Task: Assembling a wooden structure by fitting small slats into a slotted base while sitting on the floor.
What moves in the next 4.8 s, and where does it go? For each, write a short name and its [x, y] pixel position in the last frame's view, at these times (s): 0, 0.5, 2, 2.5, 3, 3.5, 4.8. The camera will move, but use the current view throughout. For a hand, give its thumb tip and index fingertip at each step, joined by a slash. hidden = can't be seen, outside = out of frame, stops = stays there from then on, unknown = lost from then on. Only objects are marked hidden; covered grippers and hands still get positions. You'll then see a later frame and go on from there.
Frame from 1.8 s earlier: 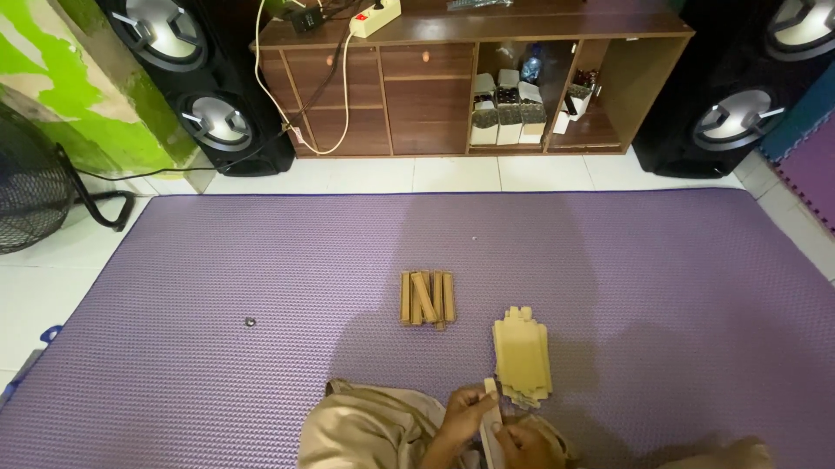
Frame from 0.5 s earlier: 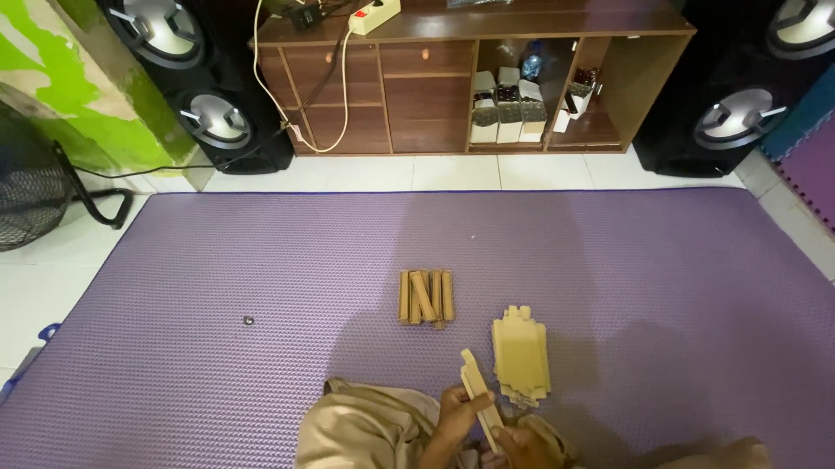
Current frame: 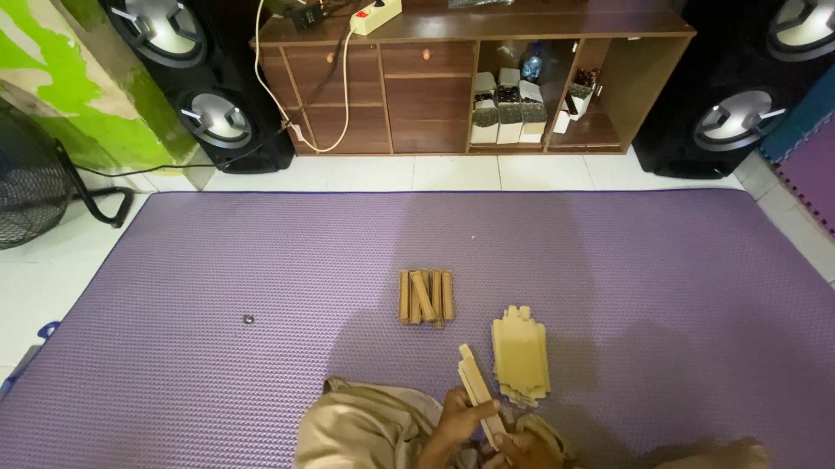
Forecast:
tan cardboard box blank: [481, 399] [502, 401] [496, 407] [486, 412] [484, 412] [493, 404] [493, 417]
left hand: [499, 401]/[486, 409] [505, 406]/[500, 411] [488, 384]/[475, 403] [477, 396]/[486, 386] [479, 401]/[485, 390] [486, 390]/[495, 383] [499, 406]/[498, 408]
right hand: [491, 435]/[486, 455] [501, 426]/[508, 418] [496, 430]/[494, 432] [490, 431]/[503, 432] [492, 429]/[501, 434] [498, 419]/[506, 426] [502, 423]/[506, 433]

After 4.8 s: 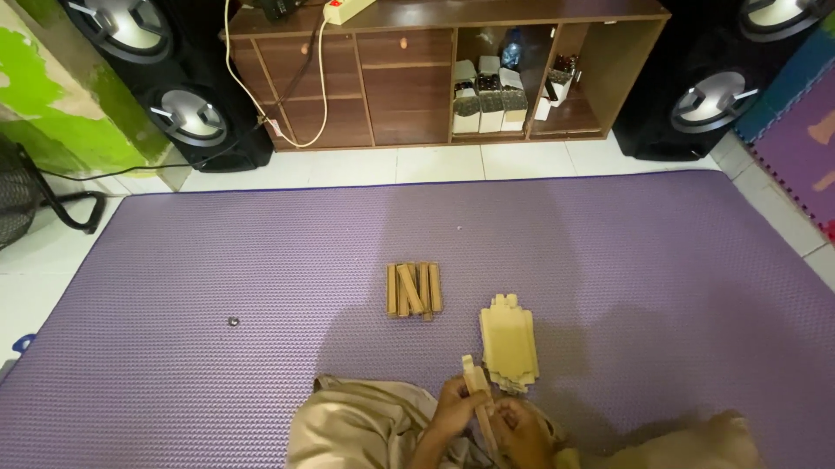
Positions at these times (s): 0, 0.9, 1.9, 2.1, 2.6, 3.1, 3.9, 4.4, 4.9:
tan cardboard box blank: [484, 406] [489, 381] [529, 410] [530, 415] [539, 418] [509, 404] [509, 410] [519, 421] [524, 417]
left hand: [489, 396]/[488, 398] [498, 395]/[494, 392] [511, 410]/[492, 426] [513, 416]/[492, 428] [514, 429]/[499, 438] [502, 405]/[483, 421] [514, 416]/[500, 417] [519, 420]/[507, 431] [518, 426]/[497, 435]
right hand: [493, 412]/[497, 422] [499, 411]/[507, 428] [521, 396]/[517, 401] [529, 391]/[524, 391] [549, 385]/[538, 385] [506, 401]/[503, 399] [515, 403]/[510, 412] [524, 395]/[520, 401] [529, 392]/[525, 397]

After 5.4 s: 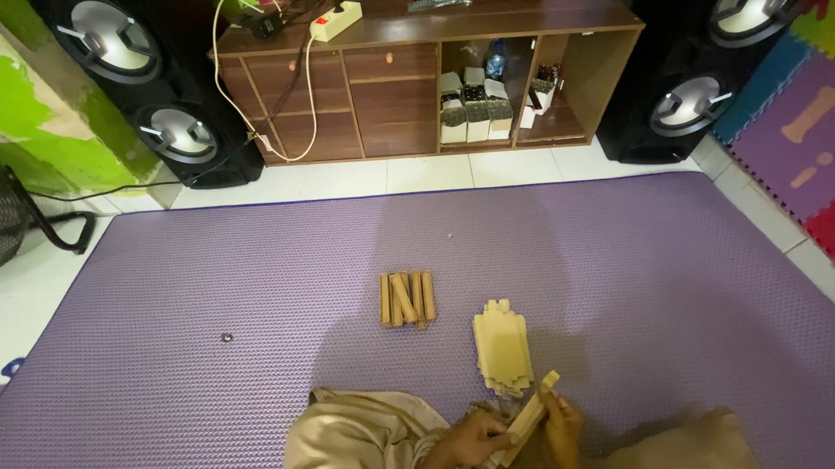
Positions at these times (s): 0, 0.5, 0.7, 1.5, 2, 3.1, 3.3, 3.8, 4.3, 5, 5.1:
tan cardboard box blank: [527, 419] [503, 421] [491, 411] [497, 420] [493, 411] [489, 406] [484, 405] [477, 407] [472, 406] [485, 408] [483, 408]
left hand: [517, 437]/[490, 445] [508, 412]/[491, 430] [498, 400]/[498, 409] [493, 402]/[494, 416] [492, 404]/[498, 404] [488, 402]/[487, 397] [488, 396]/[488, 395] [474, 391]/[474, 399] [469, 381]/[471, 390] [479, 392]/[481, 397] [479, 393]/[484, 392]
right hand: [541, 390]/[535, 392] [504, 405]/[500, 399] [497, 410]/[493, 406] [497, 417]/[501, 415] [500, 415]/[492, 409] [499, 417]/[502, 418] [498, 422]/[499, 421] [484, 421]/[489, 434] [482, 421]/[484, 448] [493, 416]/[491, 437] [492, 419]/[494, 440]

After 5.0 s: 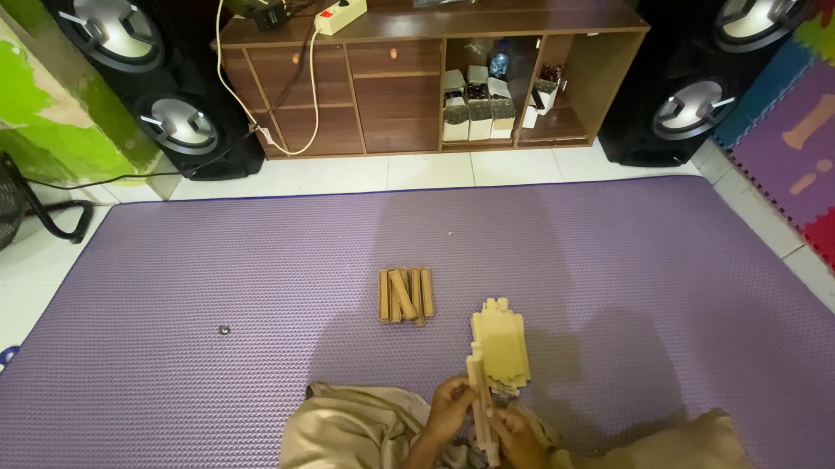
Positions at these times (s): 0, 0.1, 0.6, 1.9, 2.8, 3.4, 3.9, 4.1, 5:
tan cardboard box blank: [481, 404] [480, 404] [475, 400] [452, 383] [454, 382] [455, 385] [453, 382] [453, 387] [456, 381]
left hand: [476, 388]/[478, 393] [476, 389]/[481, 389] [469, 377]/[483, 387] [456, 385]/[459, 377] [457, 389]/[460, 384] [458, 389]/[464, 385] [454, 371]/[466, 386] [445, 372]/[466, 390] [465, 377]/[467, 381]
right hand: [490, 412]/[487, 433] [489, 415]/[490, 435] [479, 416]/[478, 431] [467, 427]/[462, 430] [466, 432]/[458, 430] [459, 433]/[459, 433] [460, 433]/[466, 436] [462, 436]/[465, 436] [477, 412]/[481, 418]

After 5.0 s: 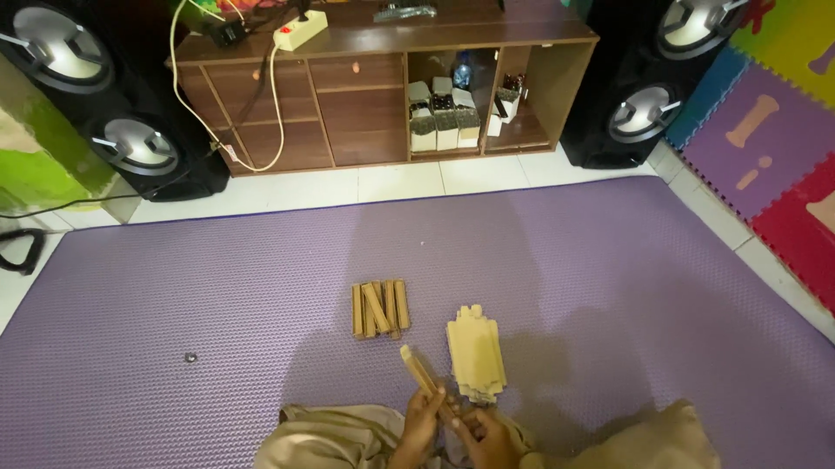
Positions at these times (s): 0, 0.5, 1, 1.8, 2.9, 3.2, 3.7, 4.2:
tan cardboard box blank: [433, 391] [459, 408] [466, 442] [458, 439] [464, 442] [468, 442] stops
left hand: [442, 387]/[445, 390] [462, 406]/[474, 394] [475, 424]/[479, 415] [459, 413]/[456, 415] [457, 417]/[457, 426] [465, 418]/[464, 424] [465, 414]/[466, 421] [471, 418]/[474, 422]
right hand: [455, 421]/[460, 427] [491, 401]/[495, 392] [477, 415]/[477, 409] [471, 422]/[466, 416] [477, 422]/[481, 436] [477, 422]/[487, 435] [481, 420]/[486, 433] [484, 417]/[479, 421]

